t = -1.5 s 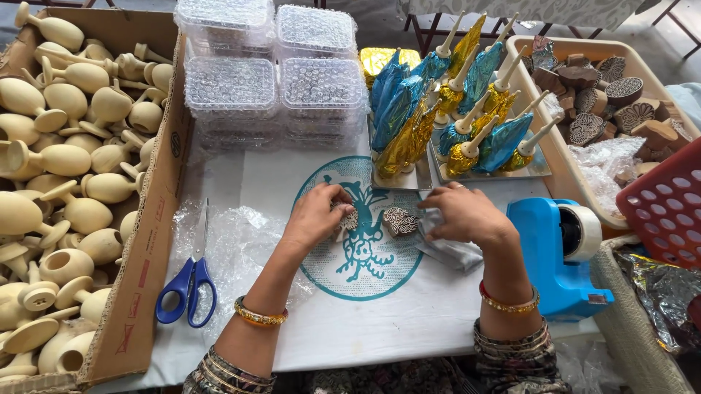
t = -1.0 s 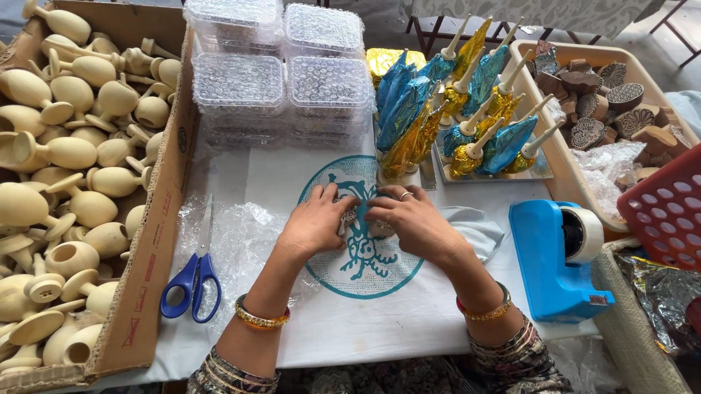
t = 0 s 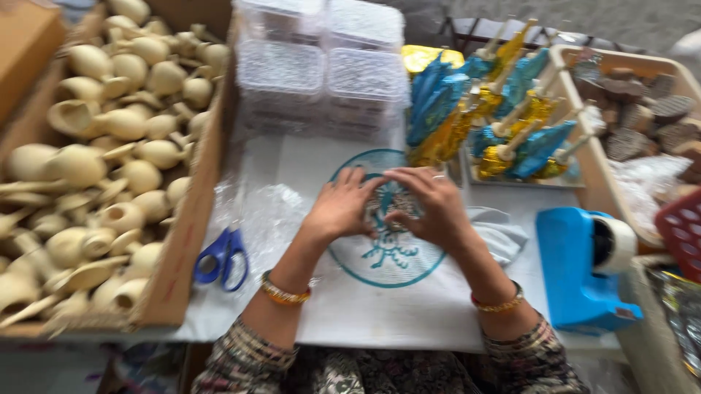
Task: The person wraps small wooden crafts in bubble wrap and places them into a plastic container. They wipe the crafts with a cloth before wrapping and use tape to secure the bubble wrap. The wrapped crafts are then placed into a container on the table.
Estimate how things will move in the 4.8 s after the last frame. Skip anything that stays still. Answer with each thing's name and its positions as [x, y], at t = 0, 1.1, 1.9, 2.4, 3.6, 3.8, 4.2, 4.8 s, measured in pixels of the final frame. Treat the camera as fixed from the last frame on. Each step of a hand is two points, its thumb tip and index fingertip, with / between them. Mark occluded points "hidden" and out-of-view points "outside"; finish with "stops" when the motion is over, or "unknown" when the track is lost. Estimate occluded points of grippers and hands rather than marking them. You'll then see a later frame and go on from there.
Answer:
tree-shaped carved wooden block: hidden [351, 208] [351, 208] [351, 208] [364, 217] [364, 212] [377, 213] [377, 219]
small clear plastic hinged box: hidden hidden hidden hidden [352, 169] [342, 166] [342, 181] [339, 178]
left hand: [373, 242]/[382, 179] outside outside outside [350, 203]/[357, 145] [349, 198]/[335, 143] [312, 163]/[311, 136] [330, 212]/[323, 154]
right hand: [386, 220]/[389, 175] [383, 187]/[382, 186] [381, 198]/[378, 196] [373, 193]/[370, 189] [369, 249]/[352, 205] [362, 231]/[361, 203] [358, 223]/[362, 171] [369, 250]/[357, 188]

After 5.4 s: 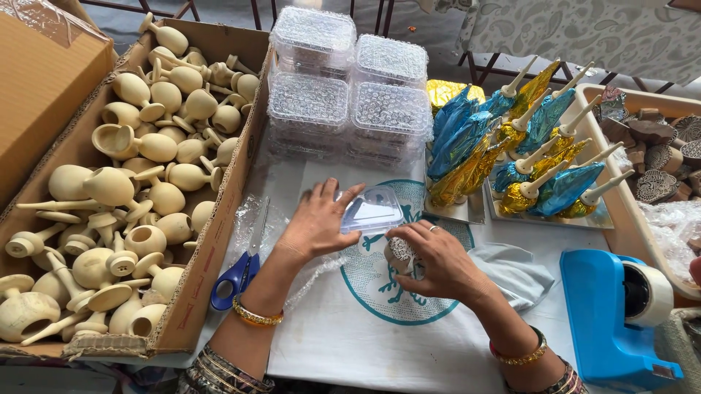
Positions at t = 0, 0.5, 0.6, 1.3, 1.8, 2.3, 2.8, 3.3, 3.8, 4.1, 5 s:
tree-shaped carved wooden block: [399, 252] [401, 238] [406, 232] [383, 222] [360, 232] [346, 233] stops
light grey cloth: [513, 276] [513, 276] [513, 276] [513, 276] [513, 276] [513, 276] [513, 276] [486, 271] [400, 204] [354, 173] [351, 183]
small clear plastic hinged box: [370, 211] [373, 204] [377, 206] [370, 215] [359, 203] [354, 203] [366, 220] [358, 213] [354, 214] [340, 211] [340, 204]
left hand: [353, 237]/[360, 184] [364, 247]/[364, 183] [368, 237]/[364, 187] [360, 198]/[364, 195] [349, 186]/[348, 189] [348, 185]/[343, 190] [352, 197]/[345, 192] [340, 183]/[345, 176] [328, 173]/[345, 163] [327, 172]/[344, 170] [322, 171]/[341, 164]
right hand: [400, 280]/[390, 234] [393, 264]/[390, 219] [395, 259]/[396, 214] [372, 246]/[376, 217] [364, 250]/[344, 218] [348, 258]/[337, 226] [421, 275]/[410, 234] [478, 299]/[479, 251] [418, 215]/[412, 198] [361, 183]/[358, 169] [362, 189]/[352, 184]

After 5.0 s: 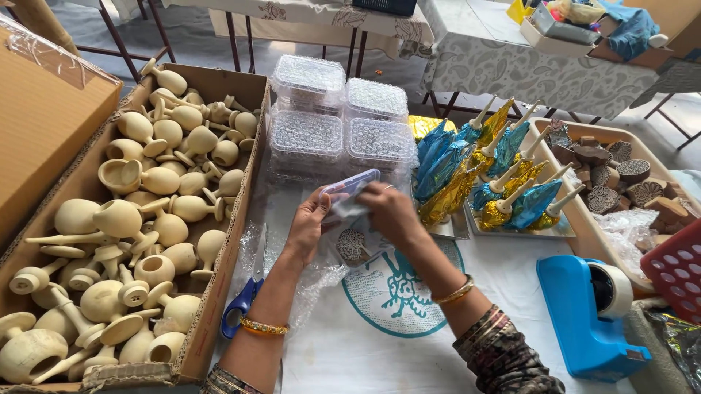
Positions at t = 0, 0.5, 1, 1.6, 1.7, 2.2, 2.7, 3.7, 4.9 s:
tree-shaped carved wooden block: [352, 245] [354, 244] [357, 243] [347, 206] [345, 206] [348, 210] [348, 210] [354, 231] [348, 244]
oval carved wooden block: [426, 255] [426, 255] [426, 255] [426, 255] [426, 255] [426, 255] [426, 255] [426, 255] [414, 242]
light grey cloth: [350, 205] [382, 210] [375, 213] [345, 239] [343, 244] [352, 245] [372, 256] [421, 282] [427, 314]
left hand: [326, 194]/[342, 187] [360, 230]/[365, 228] [357, 259]/[345, 230] [345, 203]/[343, 200] [343, 203]/[340, 199] [355, 214]/[339, 206] [352, 211]/[338, 206] [372, 242]/[354, 220] [346, 236]/[361, 223]
right hand: [362, 209]/[353, 204] [396, 218]/[389, 208] [385, 225]/[379, 214] [356, 238]/[346, 232] [352, 245]/[337, 238] [366, 229]/[366, 225] [359, 244]/[340, 237] [428, 284]/[421, 286] [402, 257]/[401, 222]

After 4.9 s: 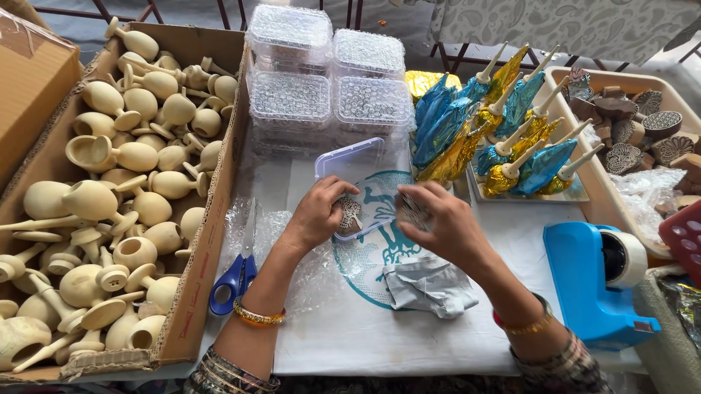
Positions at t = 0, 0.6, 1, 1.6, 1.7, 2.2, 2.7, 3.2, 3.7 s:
oval carved wooden block: [412, 212] [377, 201] [378, 201] [378, 205] [378, 205] [378, 205] [378, 205] [378, 205] hidden
small clear plastic hinged box: [360, 199] [360, 199] [360, 192] [368, 201] [372, 201] [362, 212] [370, 223] [379, 222] [381, 216]
left hand: [339, 206]/[356, 193] [330, 187]/[340, 188] [322, 189]/[335, 171] [355, 207]/[355, 197] [361, 230]/[357, 212] [355, 238]/[361, 193] [363, 250]/[380, 202] [363, 247]/[390, 206] [376, 240]/[383, 214]
right hand: [398, 229]/[397, 192] [367, 220]/[377, 187] [375, 220]/[371, 188] [402, 179]/[405, 172] [386, 196]/[386, 178] [371, 254]/[361, 195] [372, 256]/[377, 207] outside outside

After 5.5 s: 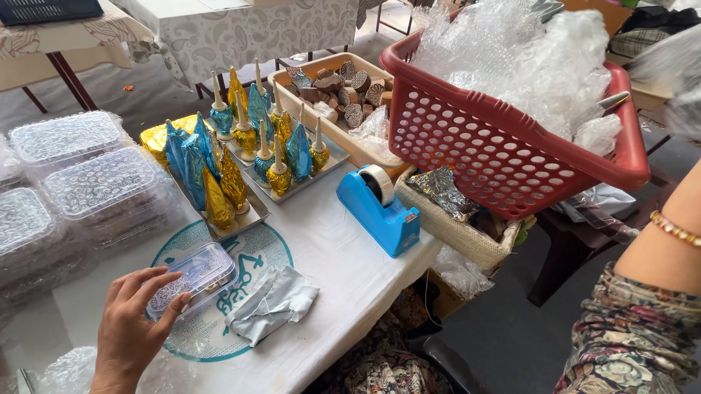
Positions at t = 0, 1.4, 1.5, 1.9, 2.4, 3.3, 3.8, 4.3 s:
light grey cloth: [272, 304] [292, 300] [307, 262] stops
bubble wrap sheet: hidden [214, 349] [216, 351] [218, 345] [234, 325] [229, 354] [232, 353] [236, 350]
left hand: [189, 298]/[177, 280] outside/[104, 379] outside/[104, 381] outside/[120, 375] outside/[115, 387] outside [150, 351]/[121, 342] [145, 346]/[146, 348]

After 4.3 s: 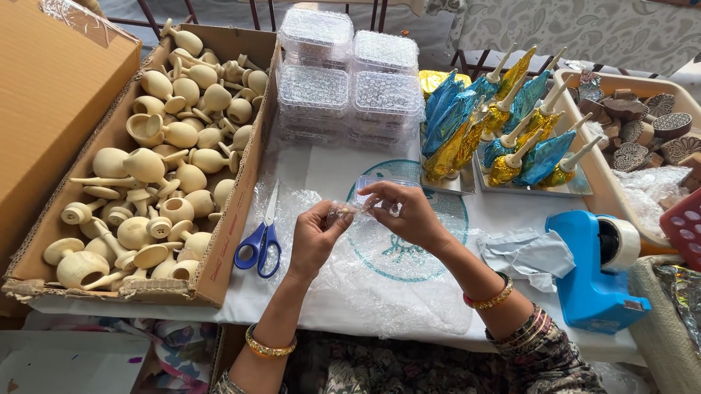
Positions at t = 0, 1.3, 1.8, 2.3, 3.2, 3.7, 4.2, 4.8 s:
small clear plastic hinged box: [386, 193] [401, 151] [390, 248] [390, 244] [423, 245] [425, 246] [423, 255] [434, 261]
bubble wrap sheet: [391, 269] [391, 262] [396, 251] [394, 242] [416, 235] [423, 246] [408, 240] [401, 256]
crumpled clear plastic wrap: [296, 213] [296, 213] [296, 213] [296, 213] [270, 193] [279, 210] stops
left hand: [352, 216]/[350, 218] [326, 217]/[329, 206] [349, 215]/[336, 168] [316, 224]/[330, 179] [298, 213]/[294, 198] [403, 258]/[374, 201] [356, 241]/[370, 194] [415, 262]/[401, 213]
right hand: [370, 212]/[361, 194] [402, 191]/[393, 133] [397, 282]/[370, 226] [400, 284]/[376, 226] [428, 278]/[422, 225] [424, 281]/[424, 227] [430, 288]/[424, 240] [454, 291]/[425, 249]

